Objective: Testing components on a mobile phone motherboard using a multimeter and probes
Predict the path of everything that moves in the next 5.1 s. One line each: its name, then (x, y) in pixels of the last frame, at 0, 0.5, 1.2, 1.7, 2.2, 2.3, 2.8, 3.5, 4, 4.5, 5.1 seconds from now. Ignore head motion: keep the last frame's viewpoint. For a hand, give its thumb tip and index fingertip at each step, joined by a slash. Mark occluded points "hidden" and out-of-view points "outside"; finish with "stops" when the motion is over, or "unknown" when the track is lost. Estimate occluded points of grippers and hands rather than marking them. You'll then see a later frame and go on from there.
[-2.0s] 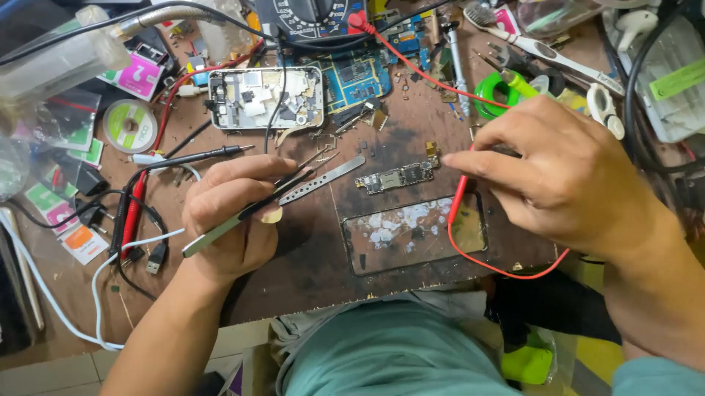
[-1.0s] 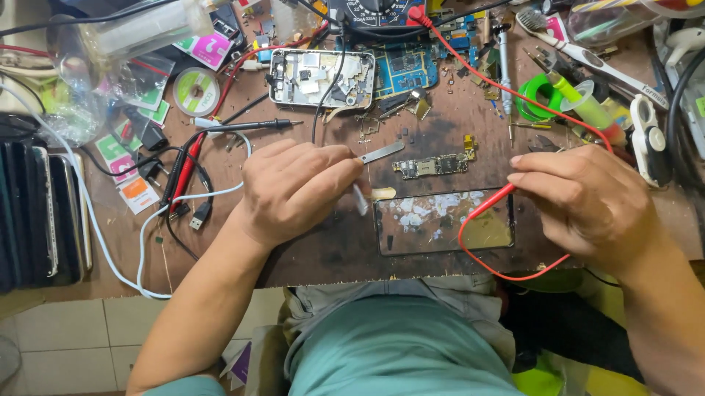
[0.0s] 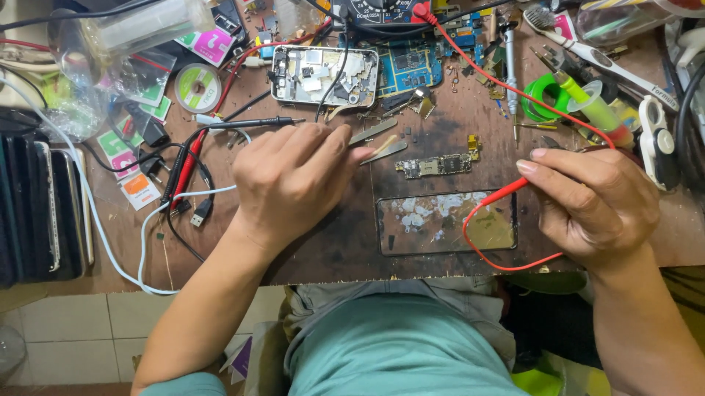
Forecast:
red multimeter probe: (513, 187) (532, 193) (522, 199) (548, 174) (462, 142) (461, 141) (461, 144) (464, 142) (485, 161) (471, 166) (463, 169)
black multimeter probe: (253, 122) (253, 122) (246, 136) (286, 115) (334, 111) (323, 123) (362, 154) (359, 148) (350, 147) (358, 161) (362, 158)
plain metal tweezers: (358, 137) (375, 120) stops
narrow phone motherboard: (436, 165) (436, 165) (436, 165) (436, 165) (433, 169) (433, 170) (433, 168) (434, 158) (431, 154) (419, 152) (419, 152)
left hand: (368, 145)/(344, 137) (182, 179)/(206, 144) (255, 123)/(238, 129) (307, 127)/(222, 122) (357, 118)/(327, 102) (349, 126)/(322, 116) (372, 161)/(362, 141) (368, 150)/(356, 138) (367, 147)/(353, 135) (386, 161)/(372, 159) (386, 158)/(375, 159)
right hand: (542, 165)/(524, 166) (536, 176)/(543, 171) (530, 181)/(532, 172) (517, 167)/(526, 162) (443, 177)/(444, 150) (444, 178)/(447, 152) (444, 173)/(444, 149) (446, 160)/(447, 144) (459, 157)/(447, 136) (443, 165)/(437, 153) (436, 168)/(432, 160)

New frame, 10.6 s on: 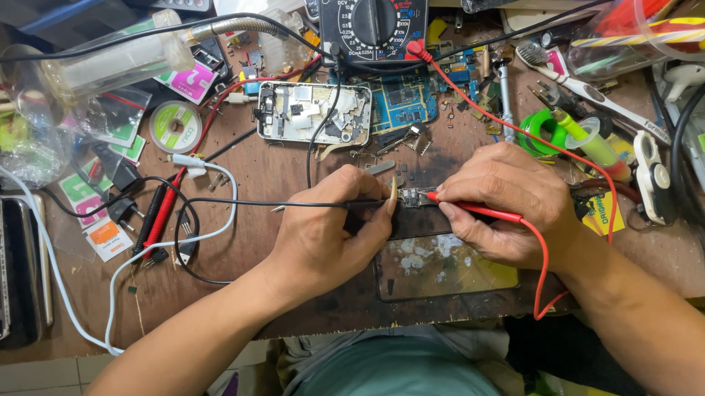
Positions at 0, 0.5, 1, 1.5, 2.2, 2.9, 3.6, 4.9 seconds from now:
right hand: (443, 202)/(442, 197) (444, 205)/(439, 198) (436, 209)/(433, 198) (436, 208)/(433, 199) (437, 208)/(433, 199) (439, 213)/(434, 204) stops

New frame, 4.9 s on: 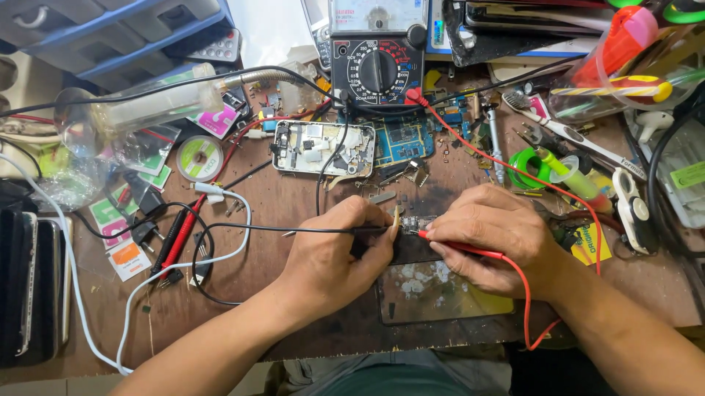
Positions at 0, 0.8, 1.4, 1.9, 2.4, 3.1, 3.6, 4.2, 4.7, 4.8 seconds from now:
red multimeter probe: (459, 245) (461, 245) (529, 233) (523, 236) (510, 234) (509, 236) (510, 236) (523, 236) stops
right hand: (432, 242)/(430, 234) (434, 241)/(431, 232) (494, 230)/(489, 217) (492, 227)/(488, 223) (480, 230)/(476, 226) (478, 232)/(473, 228) (479, 229)/(475, 227) (493, 230)/(490, 228) (489, 226)/(484, 226) (488, 226)/(484, 226)

